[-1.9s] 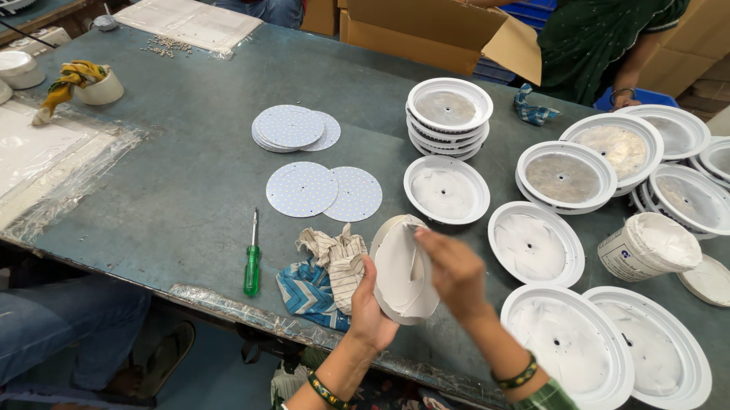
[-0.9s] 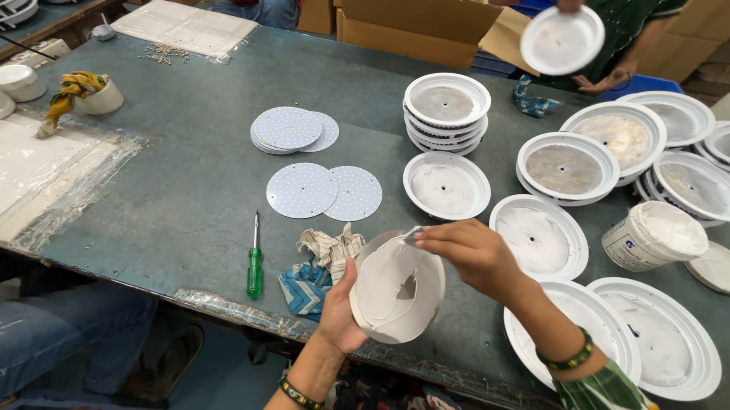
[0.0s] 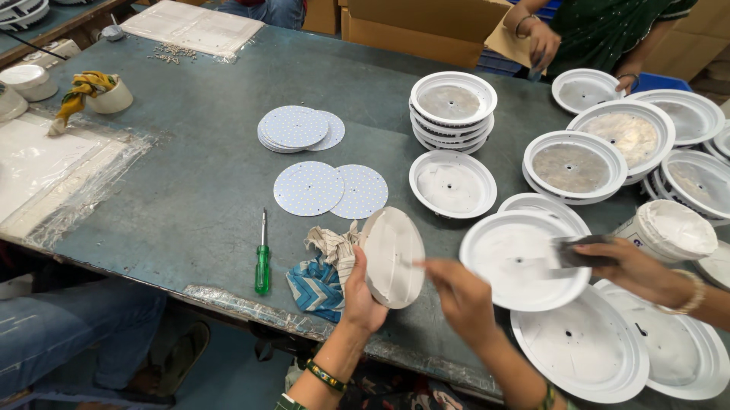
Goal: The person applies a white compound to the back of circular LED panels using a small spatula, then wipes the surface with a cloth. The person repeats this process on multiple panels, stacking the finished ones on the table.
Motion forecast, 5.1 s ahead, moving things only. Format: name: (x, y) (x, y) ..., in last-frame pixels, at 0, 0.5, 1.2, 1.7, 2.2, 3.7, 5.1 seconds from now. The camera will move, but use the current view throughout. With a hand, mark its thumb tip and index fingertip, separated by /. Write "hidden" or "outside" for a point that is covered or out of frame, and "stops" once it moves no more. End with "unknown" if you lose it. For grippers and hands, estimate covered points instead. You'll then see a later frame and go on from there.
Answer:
small metal spatula: (413, 263) (383, 282) (416, 257) (523, 291) (590, 294) (536, 267) (481, 227)
round LED panel: (392, 257) (386, 261) (412, 263) (448, 230) (463, 262) (209, 138) (209, 138)
round white lamp housing: (524, 260) (524, 260) (524, 260) (524, 260) (481, 260) (208, 138) (208, 138)
round LED panel: (308, 188) (308, 188) (308, 188) (308, 188) (308, 188) (333, 217) (446, 261)
left hand: (356, 249)/(391, 236) (350, 245)/(393, 238) (376, 245)/(412, 239) (453, 239)/(459, 213) (470, 322)/(478, 295) (351, 247)/(345, 216) (419, 265)/(428, 233)
right hand: (431, 274)/(421, 262) (406, 290)/(391, 280) (433, 263)/(425, 253) (533, 301)/(530, 288) (607, 293)/(599, 281) (552, 267)/(546, 259) (489, 233)/(488, 220)

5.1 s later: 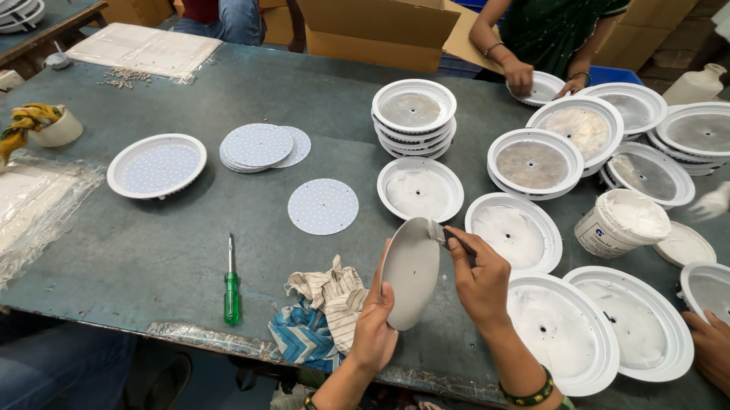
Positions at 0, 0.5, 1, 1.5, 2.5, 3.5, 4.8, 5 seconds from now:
small metal spatula: (443, 235) (421, 243) (377, 273) (392, 327) (391, 285) (394, 274) (386, 259) (382, 309)
round LED panel: (409, 273) (401, 278) (390, 270) (373, 283) (362, 277) (377, 274) (376, 281) (363, 282)
left hand: (383, 280)/(391, 245) (380, 274)/(389, 236) (352, 258)/(379, 237) (309, 262)/(350, 236) (319, 273)/(340, 239) (335, 267)/(360, 238) (331, 271)/(348, 238) (321, 273)/(336, 240)
right hand: (450, 240)/(448, 227) (421, 249)/(419, 235) (394, 289)/(382, 276) (413, 346)/(401, 338) (414, 297)/(398, 286) (417, 286)/(403, 276) (410, 266)/(398, 256) (403, 315)/(391, 304)

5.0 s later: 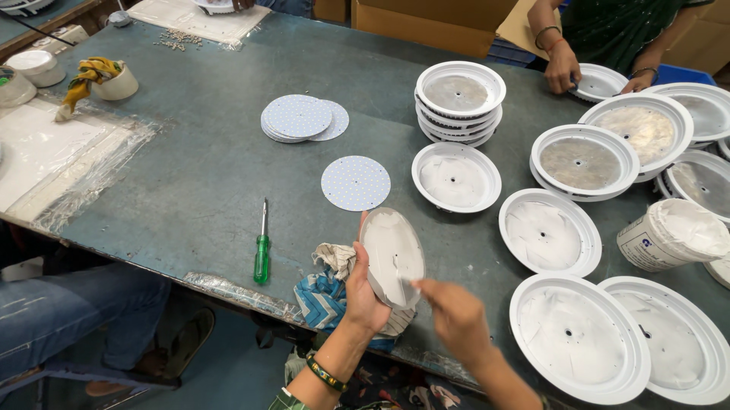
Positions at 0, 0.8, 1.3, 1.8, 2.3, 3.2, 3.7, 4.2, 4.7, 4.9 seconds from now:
small metal spatula: (408, 286) (418, 321) (558, 303) (567, 291) (539, 285) (543, 275) (604, 280) (717, 226) (707, 226) (720, 221)
round LED panel: (392, 259) (404, 263) (462, 172) (466, 169) (390, 177) (176, 114) hidden hidden hidden hidden
round white lamp housing: (456, 178) (456, 178) (456, 178) (463, 171) (392, 177) (177, 114) (191, 116) stops
round LED panel: (355, 183) (355, 183) (355, 183) (355, 183) (355, 183) (355, 183) (407, 248) (447, 307) (458, 288) (451, 236)
left hand: (354, 243)/(370, 214) (354, 233)/(379, 214) (480, 172)/(483, 148) (471, 220)/(483, 198) (369, 210)/(377, 203) (254, 132)/(243, 109) (409, 296)/(424, 248) (465, 355)/(471, 344) (455, 287)/(455, 277) (413, 217)/(420, 215)
right hand: (429, 295)/(418, 282) (451, 323)/(434, 313) (575, 315)/(569, 303) (592, 304)/(583, 293) (554, 279)/(546, 268) (556, 277)/(552, 269) (623, 279)/(616, 271) (724, 224)/(725, 220) (705, 224)/(704, 219) (722, 220)/(722, 213)

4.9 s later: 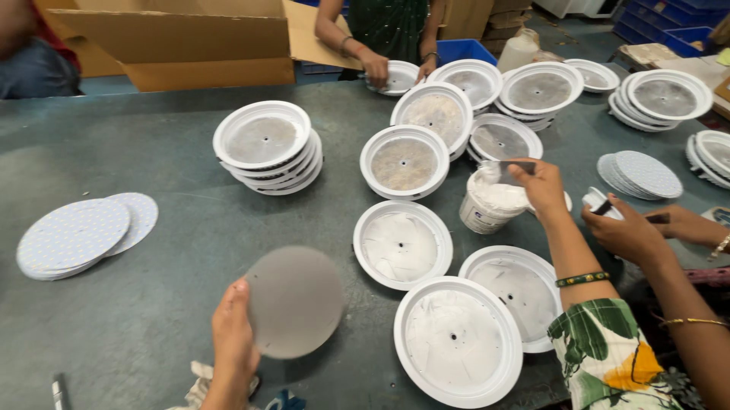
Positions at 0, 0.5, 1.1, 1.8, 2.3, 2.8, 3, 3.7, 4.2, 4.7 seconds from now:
small metal spatula: (511, 172) (350, 236) (278, 322) (278, 329) outside outside outside (239, 394) (228, 388) outside
round LED panel: (291, 302) (323, 292) (263, 361) (254, 394) (244, 391) outside outside outside (230, 404) outside
left hand: (249, 292)/(261, 282) (269, 295)/(307, 277) (202, 377)/(244, 332) (217, 409)/(225, 347) (181, 387)/(207, 335) outside/(169, 367) outside/(146, 382) outside/(197, 389) outside/(202, 372) outside/(177, 378)
right hand: (512, 171)/(510, 164) (376, 243)/(367, 233) (306, 336)/(284, 323) (275, 331)/(271, 315) outside outside outside (279, 392)/(247, 402) (257, 394)/(235, 389) outside

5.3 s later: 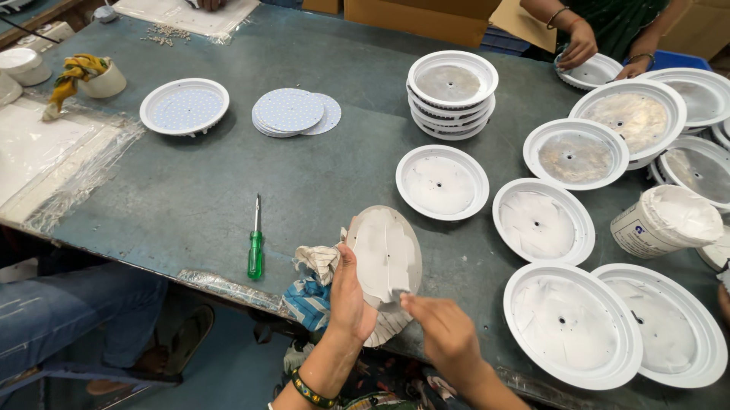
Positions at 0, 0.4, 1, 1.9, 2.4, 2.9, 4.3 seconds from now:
small metal spatula: (399, 295) (424, 238) (441, 271) (440, 258) (472, 292) (543, 303) hidden
round LED panel: (383, 257) (398, 264) (400, 258) (406, 259) (417, 188) (436, 184) (211, 175)
round white lamp housing: (441, 182) (441, 182) (441, 182) (441, 182) (441, 182) (435, 187) (218, 178)
left hand: (341, 247)/(366, 226) (353, 249)/(379, 229) (358, 244)/(380, 223) (363, 242)/(391, 223) (403, 178)/(409, 156) (447, 230)/(455, 207) (295, 106)/(265, 106)
right hand: (428, 312)/(410, 299) (450, 251)/(436, 240) (459, 283)/(446, 268) (466, 271)/(446, 254) (494, 315)/(486, 295) (561, 316)/(565, 303) (470, 225)/(469, 224)

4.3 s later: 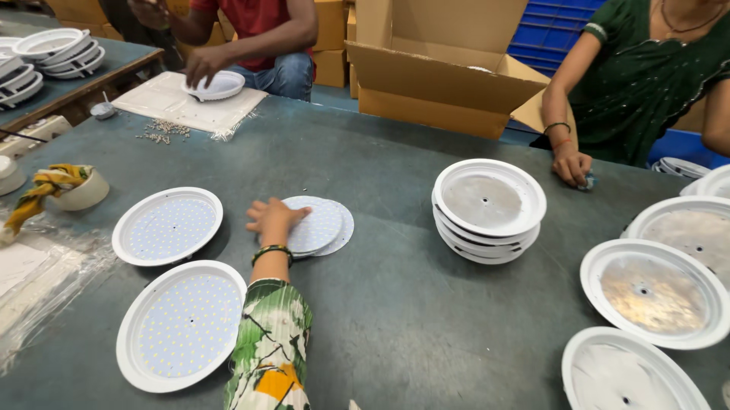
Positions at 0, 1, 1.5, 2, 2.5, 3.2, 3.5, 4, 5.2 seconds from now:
small metal spatula: hidden outside outside outside outside (663, 389) outside outside outside
stack of round LED panels: (311, 227) outside outside stops
round LED panel: (308, 223) outside outside outside outside (435, 347) outside outside outside
left hand: (309, 210)/(275, 207) outside/(506, 368) outside outside outside (392, 362)/(413, 344) outside outside outside
right hand: (538, 385)/(535, 376) outside outside outside outside (702, 405)/(684, 381) outside outside outside

